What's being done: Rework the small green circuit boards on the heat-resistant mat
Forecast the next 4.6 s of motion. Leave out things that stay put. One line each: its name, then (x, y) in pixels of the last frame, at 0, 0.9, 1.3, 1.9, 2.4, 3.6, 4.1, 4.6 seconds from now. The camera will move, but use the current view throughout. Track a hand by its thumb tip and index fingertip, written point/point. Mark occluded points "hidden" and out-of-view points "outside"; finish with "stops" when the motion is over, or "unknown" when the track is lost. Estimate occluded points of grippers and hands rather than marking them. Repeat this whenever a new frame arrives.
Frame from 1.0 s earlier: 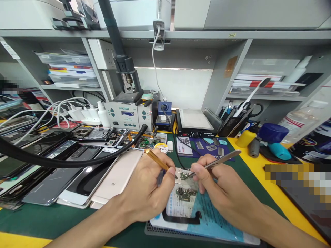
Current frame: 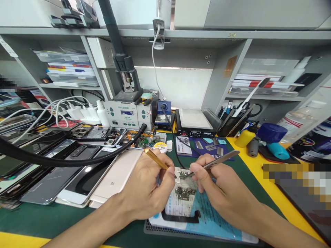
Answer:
gold-handled craft knife: (159, 161) (158, 161) (157, 162) (162, 176) (163, 172) stops
silver metal tweezers: (213, 163) (213, 163) (215, 171) (219, 179) (218, 180) (216, 172) (216, 175) (217, 176)
left hand: (171, 168)/(173, 176) (171, 168)/(173, 176) (169, 167)/(172, 175) (176, 185)/(178, 196) (175, 185)/(177, 195) (175, 182)/(178, 193) (175, 184)/(178, 195) (175, 183)/(178, 192)
right hand: (194, 164)/(204, 187) (194, 164)/(203, 187) (196, 172)/(203, 195) (197, 184)/(199, 202) (196, 185)/(201, 205) (191, 186)/(201, 199) stops

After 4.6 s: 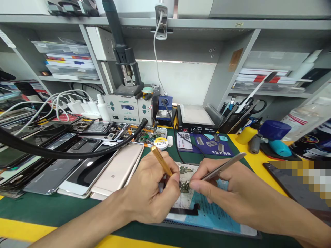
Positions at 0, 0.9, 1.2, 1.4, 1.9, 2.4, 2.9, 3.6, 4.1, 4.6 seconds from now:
gold-handled craft knife: (163, 163) (164, 163) (164, 163) (164, 163) (165, 163) (158, 161) (113, 130) (124, 129) (127, 129) (129, 130)
silver metal tweezers: (218, 170) (218, 173) (218, 173) (218, 173) (229, 148) (230, 135) (224, 133) (218, 131) (216, 136) (218, 140)
left hand: (176, 176)/(178, 185) (176, 176)/(178, 184) (176, 177)/(178, 184) (175, 177)/(177, 184) (176, 175)/(178, 185) (170, 168)/(174, 179) (132, 127)/(139, 137) (140, 129)/(143, 136) (142, 132)/(148, 139) (144, 134)/(149, 140)
right hand: (192, 179)/(200, 194) (189, 182)/(195, 196) (190, 182)/(196, 196) (190, 181)/(196, 197) (203, 153)/(212, 173) (206, 137)/(212, 151) (209, 132)/(209, 145) (207, 138)/(212, 140) (205, 145)/(209, 149) (205, 149)/(211, 153)

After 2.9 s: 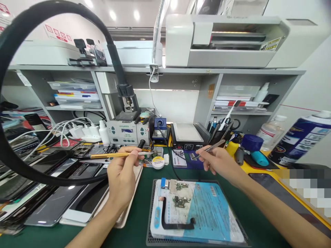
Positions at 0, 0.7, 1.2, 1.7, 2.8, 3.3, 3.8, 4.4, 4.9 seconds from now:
gold-handled craft knife: (119, 155) (127, 153) (130, 153) (132, 154) (134, 156) (141, 159) (148, 161) (148, 162) (144, 159)
silver metal tweezers: (209, 149) (206, 147) (204, 152) (207, 155) (218, 142) (218, 146) (203, 154) (196, 153) (208, 155)
left hand: (134, 151)/(140, 159) (141, 152)/(143, 158) (142, 155)/(147, 160) (144, 156)/(149, 161) (147, 158)/(151, 167) (154, 160)/(157, 170) (162, 162)/(164, 171) (162, 161)/(166, 169) (158, 158)/(161, 166)
right hand: (198, 149)/(200, 161) (198, 154)/(202, 156) (197, 161)/(200, 164) (197, 164)/(203, 168) (198, 141)/(204, 158) (195, 152)/(192, 153) (187, 167)/(191, 183) (193, 168)/(196, 179) (196, 170)/(193, 177)

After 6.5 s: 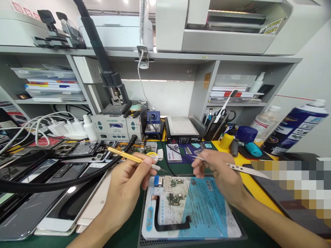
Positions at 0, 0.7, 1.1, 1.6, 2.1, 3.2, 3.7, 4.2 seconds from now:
gold-handled craft knife: (134, 158) (138, 163) (143, 168) (145, 171) (145, 171) (147, 171) (149, 174) (150, 175)
silver metal tweezers: (230, 166) (234, 175) (229, 178) (225, 183) (226, 181) (204, 166) (202, 172) (202, 172)
left hand: (151, 157)/(155, 165) (151, 164)/(155, 177) (156, 171)/(160, 183) (158, 174)/(160, 188) (159, 174)/(161, 189) (162, 173)/(164, 182) (164, 177)/(165, 186) (164, 178)/(165, 188)
right hand: (201, 152)/(194, 169) (200, 159)/(190, 169) (195, 161)/(183, 170) (194, 162)/(177, 161) (192, 159)/(178, 153) (179, 174)/(182, 173) (178, 182)/(181, 185) (177, 182)/(180, 185)

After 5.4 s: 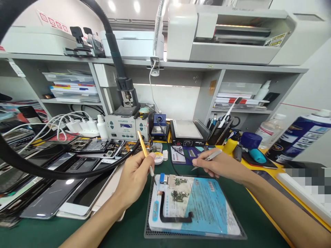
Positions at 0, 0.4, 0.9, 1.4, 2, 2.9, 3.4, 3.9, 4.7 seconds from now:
gold-handled craft knife: (146, 154) (145, 154) (144, 153) (142, 148) (207, 144) (208, 144) (206, 147) (202, 159) (199, 159)
silver metal tweezers: (208, 159) (204, 157) (201, 161) hidden hidden hidden hidden hidden hidden
black L-shaped flex cable: (168, 220) (168, 220) (168, 220) (168, 220) (168, 220) (137, 172) hidden hidden hidden
left hand: (154, 153)/(150, 172) (153, 153)/(147, 171) (153, 153)/(148, 170) (155, 150)/(151, 165) (200, 172)/(186, 178) (140, 173)/(138, 171) (156, 170)/(155, 165) (168, 190)/(175, 181) (175, 199)/(174, 199)
right hand: (192, 161)/(201, 172) (197, 155)/(201, 164) (203, 162)/(201, 161) (202, 155)/(200, 155) (203, 141)/(198, 146) (203, 140)/(199, 140) (201, 142)/(197, 141) (193, 156)/(202, 167) (192, 154)/(191, 164)

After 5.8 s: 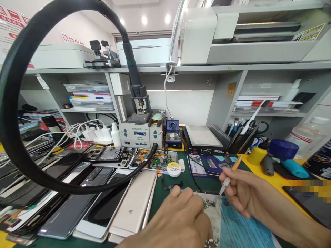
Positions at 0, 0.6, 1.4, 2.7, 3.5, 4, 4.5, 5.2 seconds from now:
gold-handled craft knife: (231, 175) (232, 176) (239, 189) (236, 201) (235, 201) (236, 199) (238, 198) (242, 201)
small green circuit board: (211, 242) (174, 165) stops
green circuit board with white and blue end: (209, 203) (209, 203) (212, 219) stops
left hand: (207, 244)/(202, 233) (177, 167)/(176, 166) (191, 218)/(193, 221) (192, 221)/(193, 223) stops
right hand: (221, 168)/(219, 179) (222, 169)/(221, 180) (213, 202)/(220, 211) (210, 203)/(223, 220) (209, 201)/(222, 220) (209, 200)/(223, 219) (210, 201)/(223, 219) (210, 210)/(222, 220)

